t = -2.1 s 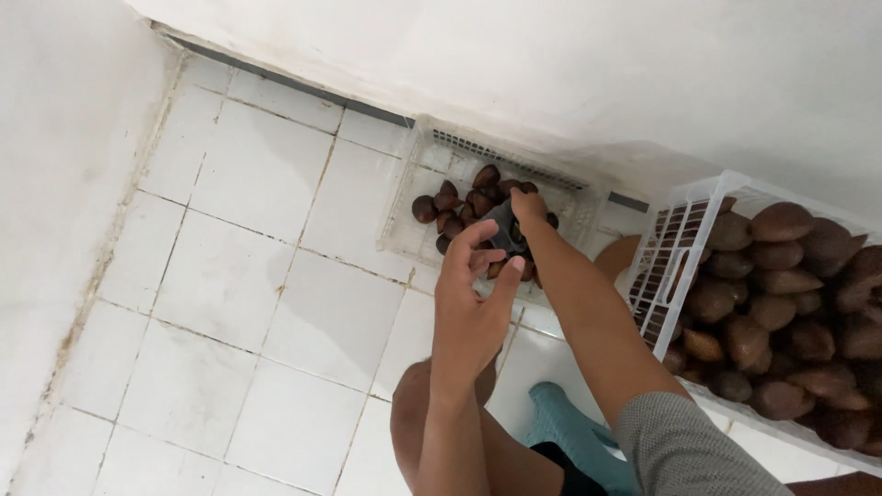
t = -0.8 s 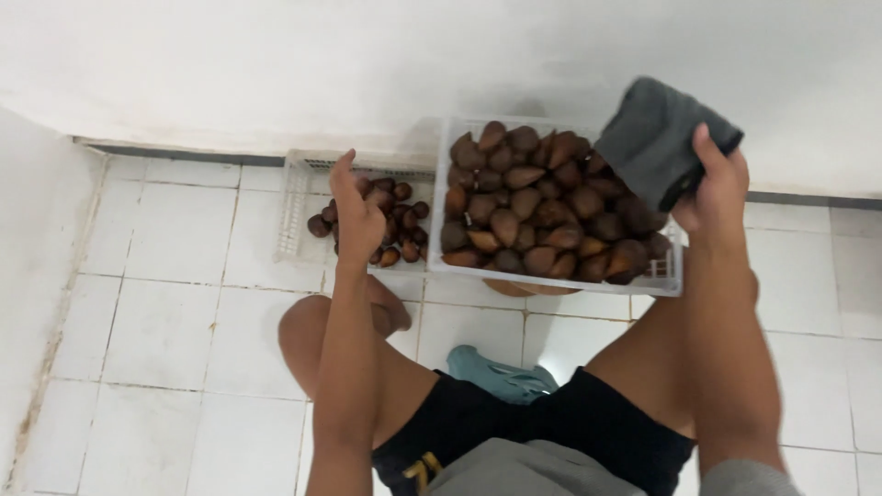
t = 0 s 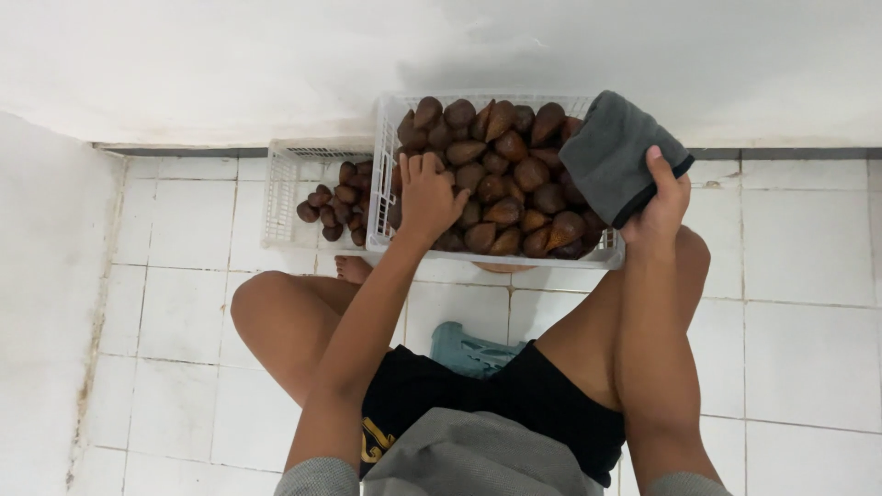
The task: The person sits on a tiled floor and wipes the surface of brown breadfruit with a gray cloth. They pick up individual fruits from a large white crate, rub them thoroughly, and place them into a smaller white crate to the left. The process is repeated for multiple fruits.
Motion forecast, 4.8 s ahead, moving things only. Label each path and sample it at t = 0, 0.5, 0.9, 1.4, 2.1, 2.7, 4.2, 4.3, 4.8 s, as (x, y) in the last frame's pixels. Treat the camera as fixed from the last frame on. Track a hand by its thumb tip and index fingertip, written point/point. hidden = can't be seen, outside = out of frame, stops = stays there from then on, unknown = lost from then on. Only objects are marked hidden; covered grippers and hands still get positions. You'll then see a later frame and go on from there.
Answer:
gray cloth with black trim: (619, 156) (616, 155) (615, 155) (616, 154) (647, 148) (633, 154) (445, 186) (453, 177) (514, 180)
brown teardrop-shaped fruit: (470, 176) (470, 176) (466, 178) (463, 173) (426, 171) (421, 172) (437, 213) (443, 210) (452, 197)
left hand: (464, 192)/(449, 188) (464, 193)/(452, 196) (455, 190)/(450, 187) (439, 175)/(435, 171) (410, 180)/(413, 160) (423, 188)/(422, 148) (458, 210)/(466, 202) (461, 214)/(463, 188) (451, 211)/(448, 176)
right hand: (651, 140)/(652, 145) (645, 141)/(650, 150) (644, 141)/(648, 149) (641, 140)/(648, 146) (686, 149)/(675, 125) (675, 158)/(657, 128) (440, 205)/(443, 173) (456, 181)/(455, 159) (555, 151)/(518, 149)

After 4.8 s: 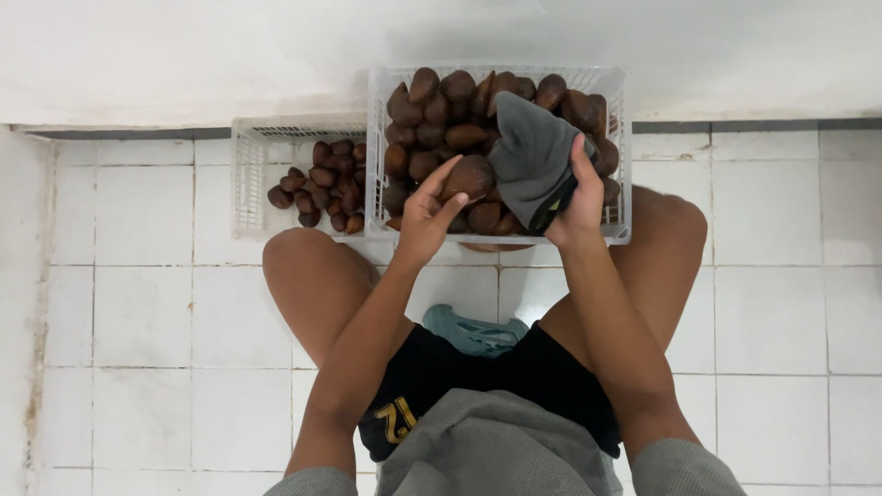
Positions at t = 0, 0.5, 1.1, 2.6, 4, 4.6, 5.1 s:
gray cloth with black trim: (532, 158) (498, 170) (455, 166) (466, 157) (456, 184) (541, 139) (488, 154)
brown teardrop-shaped fruit: (469, 179) (480, 179) (449, 196) (465, 194) (437, 196) (467, 182) (468, 197)
left hand: (461, 194)/(457, 156) (476, 198)/(474, 155) (465, 194)/(462, 156) (463, 205)/(460, 172) (463, 196)/(450, 181) (470, 198)/(456, 178) (466, 213)/(455, 178)
right hand: (578, 127)/(535, 126) (519, 144)/(509, 162) (458, 197)/(452, 160) (462, 143)/(479, 143) (449, 227)/(459, 173) (580, 153)/(583, 152) (509, 128)/(533, 155)

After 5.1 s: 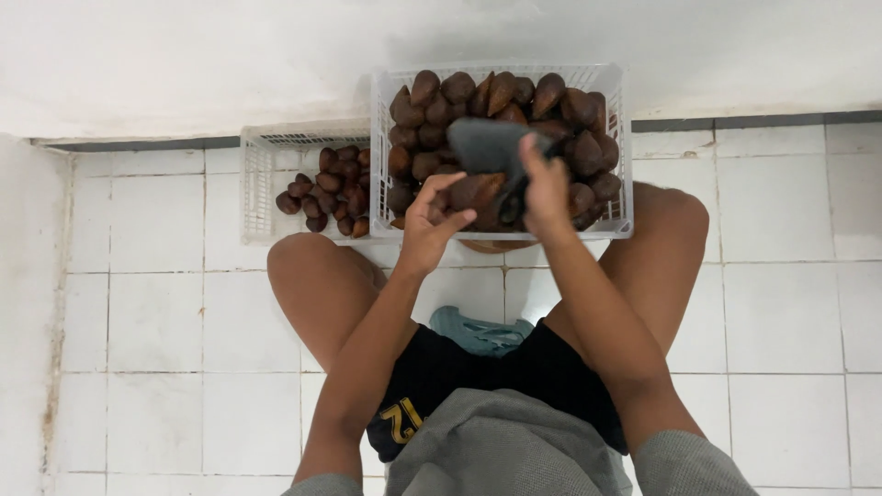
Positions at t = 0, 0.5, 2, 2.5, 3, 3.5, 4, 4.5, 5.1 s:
gray cloth with black trim: (493, 152) (463, 178) (478, 170) (511, 155) (480, 168) (530, 151) (470, 169) (468, 185) (463, 204)
brown teardrop-shaped fruit: (474, 193) (460, 204) (463, 190) (454, 189) (460, 203) (456, 189) (471, 202) (458, 214) hidden
left hand: (471, 208)/(461, 175) (474, 220)/(458, 190) (466, 201)/(456, 166) (441, 183)/(451, 160) (452, 204)/(453, 176) (453, 195)/(449, 164) (479, 216)/(468, 181) (470, 206)/(469, 205) (461, 213)/(461, 199)
right hand: (513, 124)/(537, 153) (476, 200)/(472, 162) (463, 161)/(478, 154) (508, 198)/(529, 145) (483, 157)/(522, 172) (549, 169)/(555, 131) (482, 164)/(496, 164) (473, 200)/(475, 168) (487, 258)/(465, 192)

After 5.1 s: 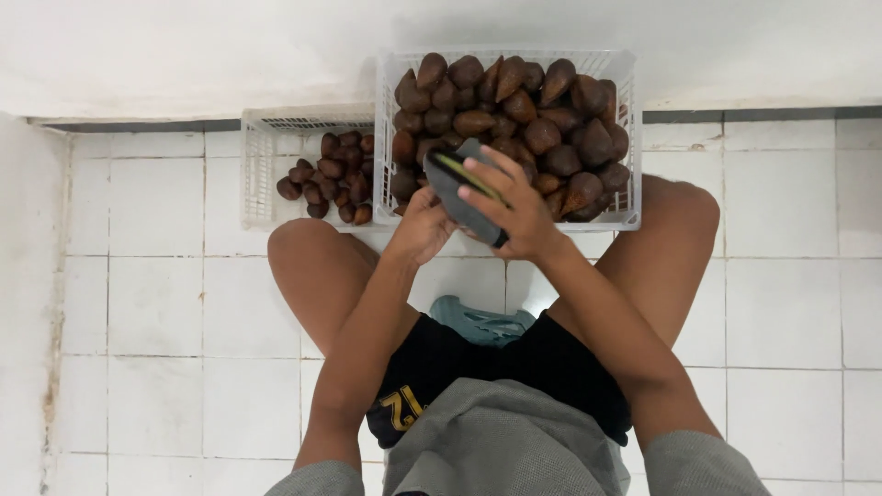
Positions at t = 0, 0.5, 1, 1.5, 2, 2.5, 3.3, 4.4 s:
gray cloth with black trim: (464, 190) (465, 171) (534, 167) (488, 169) (565, 144) (571, 144) (472, 182) (500, 162)
brown teardrop-shaped fruit: hidden hidden (469, 180) (476, 195) (463, 183) (464, 177) (448, 191) (478, 192)
left hand: (462, 200)/(463, 186) (474, 207)/(479, 191) (465, 196)/(452, 173) (484, 204)/(467, 183) (457, 188)/(455, 154) (449, 184)/(441, 169) (473, 195)/(464, 168) (484, 209)/(459, 167)
right hand: (489, 246)/(467, 178) (474, 168)/(466, 158) (564, 121)/(533, 133) (507, 179)/(497, 147) (611, 147)/(593, 113) (626, 142)/(600, 132) (484, 223)/(480, 173) (516, 162)/(529, 169)

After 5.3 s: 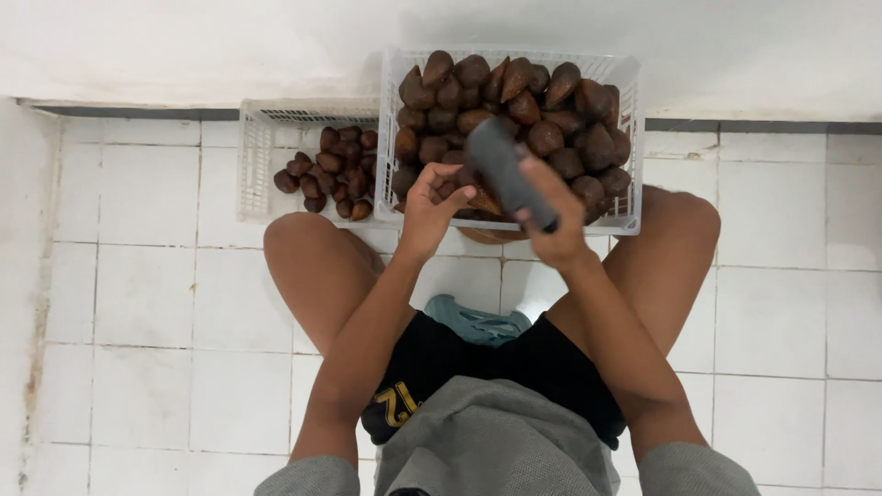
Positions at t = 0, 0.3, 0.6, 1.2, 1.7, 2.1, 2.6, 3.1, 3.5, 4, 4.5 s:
gray cloth with black trim: (506, 171) (510, 174) (542, 163) (568, 146) (523, 169) (520, 156) (557, 160) (485, 188) (537, 161) (448, 138) (296, 160)
brown teardrop-shaped fruit: (475, 189) (480, 191) (473, 180) (471, 177) (468, 181) (477, 183) (454, 173) (461, 190) (464, 185) (365, 132) (292, 108)
left hand: (472, 187)/(462, 172) (474, 199)/(461, 170) (462, 184)/(461, 163) (463, 184)/(462, 160) (459, 183)/(457, 165) (464, 190)/(461, 175) (427, 178)/(439, 153) (446, 191)/(452, 168) (455, 202)/(448, 160) (336, 150)/(317, 113) (197, 117)/(184, 108)
right hand: (513, 212)/(520, 165) (520, 163)/(530, 171) (571, 154)/(572, 153) (622, 139)/(595, 127) (560, 173)/(559, 172) (527, 189)/(539, 150) (595, 179)/(590, 144) (489, 230)/(502, 184) (568, 169)/(572, 140) (454, 149)/(464, 133) (252, 128)/(228, 74)

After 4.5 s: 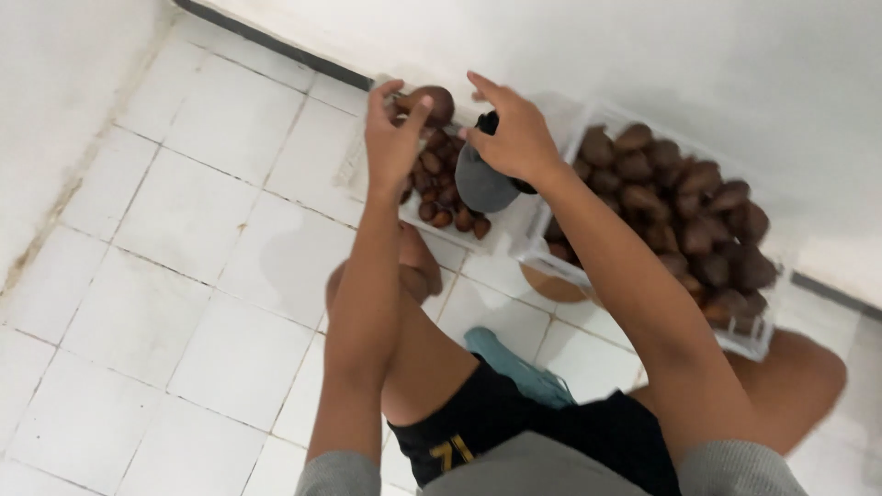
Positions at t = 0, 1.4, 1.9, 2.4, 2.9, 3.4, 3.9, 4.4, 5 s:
gray cloth with black trim: (485, 174) (413, 172) (420, 92) (668, 120) (814, 250) (814, 260) (828, 260) (799, 255) (772, 267)
brown teardrop-shaped fruit: (429, 105) (413, 136) stops
brown teardrop-shaped fruit: hidden hidden hidden hidden hidden hidden (654, 240) (696, 250) (721, 283)
left hand: (426, 99)/(405, 83) (376, 98)/(355, 87) (385, 79)/(387, 102) (440, 85)/(458, 92) (604, 203)/(619, 201) (624, 249)/(653, 232) (649, 251)/(661, 225) (702, 268)/(702, 232) (728, 304)/(728, 260)
right hand: (462, 129)/(468, 72) (414, 141)/(423, 154) (407, 89)/(449, 63) (686, 131)/(693, 113) (866, 269)/(833, 239) (821, 276)/(835, 262) (843, 276)/(854, 265) (774, 271)/(784, 283) (826, 280)/(786, 252)

